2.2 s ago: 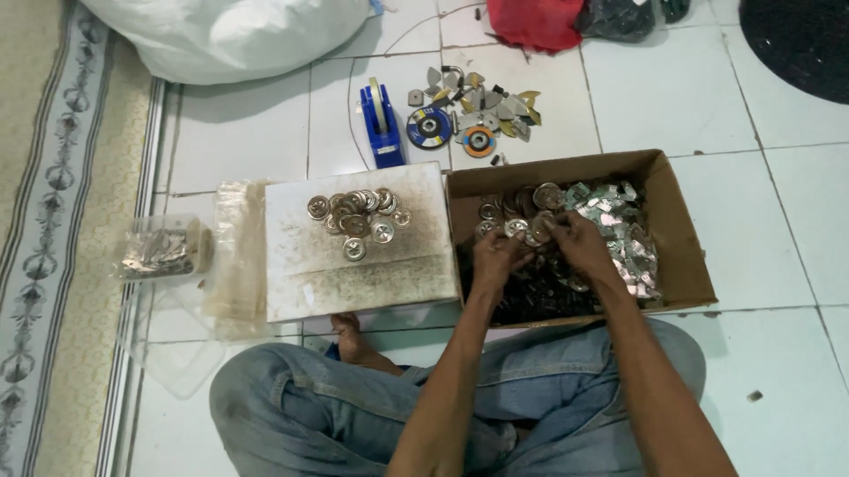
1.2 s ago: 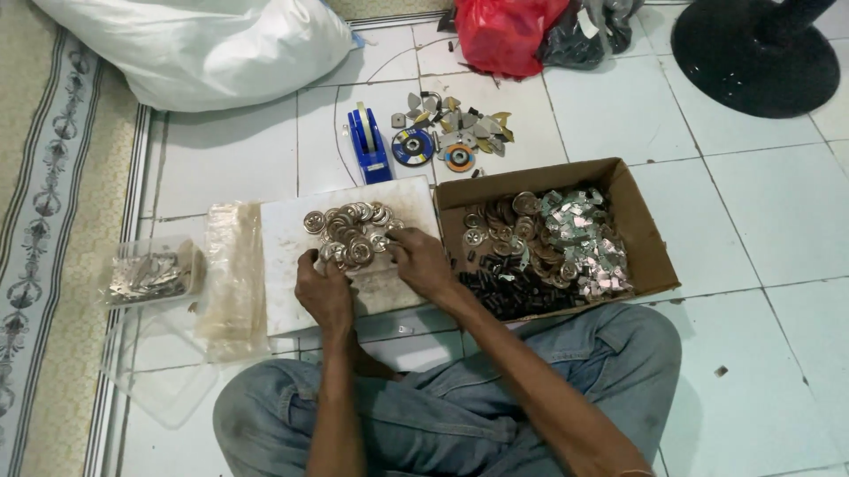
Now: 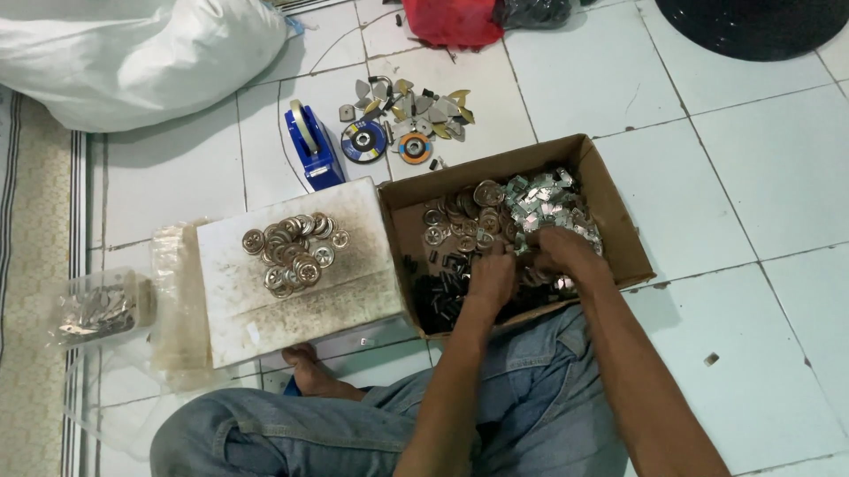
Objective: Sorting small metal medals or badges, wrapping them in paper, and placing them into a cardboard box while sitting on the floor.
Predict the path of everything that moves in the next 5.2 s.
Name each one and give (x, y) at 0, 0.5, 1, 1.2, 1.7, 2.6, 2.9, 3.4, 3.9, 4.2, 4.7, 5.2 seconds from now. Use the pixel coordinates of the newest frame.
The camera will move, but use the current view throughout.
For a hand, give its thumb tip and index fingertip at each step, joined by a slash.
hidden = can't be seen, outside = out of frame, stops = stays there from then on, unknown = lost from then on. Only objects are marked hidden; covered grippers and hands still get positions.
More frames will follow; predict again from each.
bunch of round silver medals: hidden hidden hidden (527, 227) (540, 220) (521, 247) (506, 242) (307, 258) (323, 249) stops
left hand: (505, 272)/(507, 252) (495, 283)/(490, 248) (500, 285)/(490, 242) (497, 274)/(478, 224) (497, 267)/(480, 223) (509, 238)/(509, 233) (503, 249)/(494, 241) (298, 268)/(279, 262) (303, 256)/(265, 236) (368, 234)/(363, 222) (503, 283)/(506, 260) (503, 261)/(499, 247)
right hand: (546, 239)/(533, 239) (542, 249)/(528, 233) (522, 246)/(516, 244) (533, 230)/(530, 218) (536, 222)/(537, 212) (528, 245)/(527, 231) (512, 245)/(516, 235) (307, 265)/(308, 251) (453, 225)/(441, 206) (527, 238)/(529, 235) (523, 264)/(524, 250) (525, 249)/(520, 237)

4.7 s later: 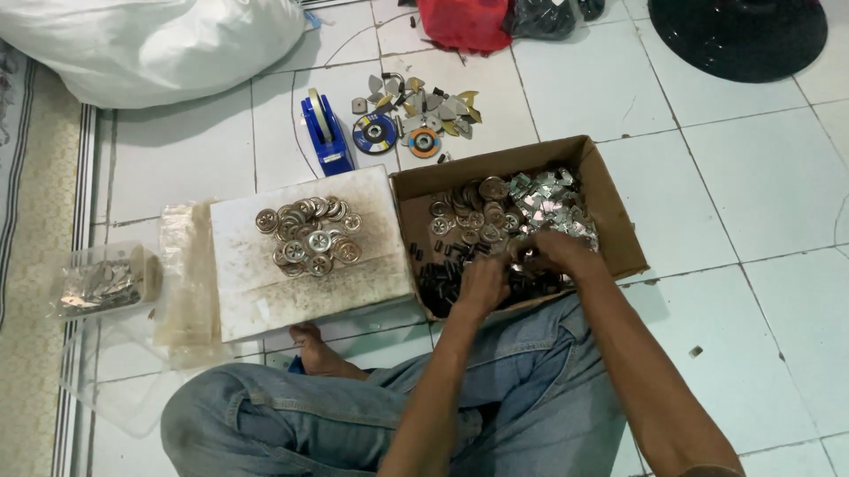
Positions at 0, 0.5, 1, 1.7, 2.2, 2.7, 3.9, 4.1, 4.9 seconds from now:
bunch of round silver medals: hidden (525, 257) (507, 254) (484, 253) (490, 250) (491, 249) (492, 231) (420, 231) (331, 224)
left hand: (503, 289)/(507, 266) (505, 267)/(501, 253) (479, 256)/(482, 244) (471, 259)/(470, 251) (468, 255)/(469, 238) (484, 245)/(480, 238) (471, 236)/(472, 226) (398, 230)/(395, 214) (352, 213)/(341, 196)
right hand: (523, 271)/(523, 257) (525, 256)/(521, 245) (525, 247)/(521, 236) (500, 245)/(490, 231) (508, 242)/(503, 231) (501, 236)/(500, 234) (491, 226)/(498, 216) (421, 221)/(420, 209) (503, 229)/(503, 231)

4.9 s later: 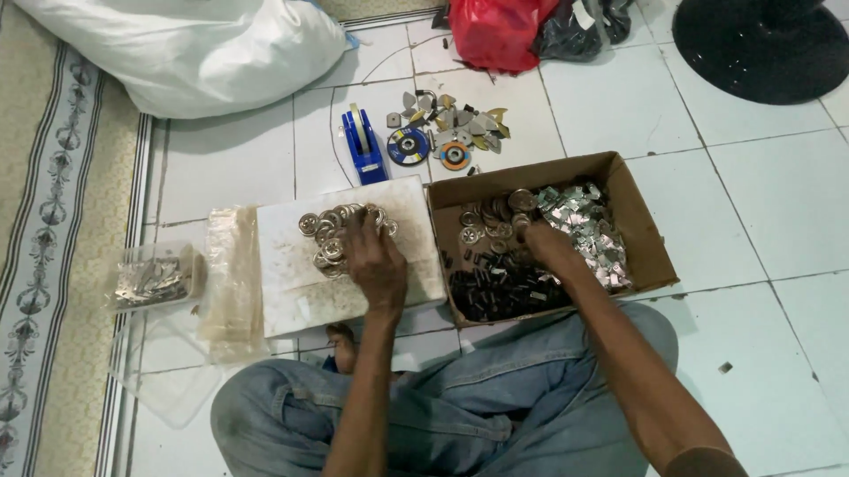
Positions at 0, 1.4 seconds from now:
bunch of round silver medals: (361, 238) (353, 258)
left hand: (385, 230)/(375, 213) (486, 252)/(490, 232)
right hand: (528, 247)/(527, 249) (512, 227)/(517, 232)

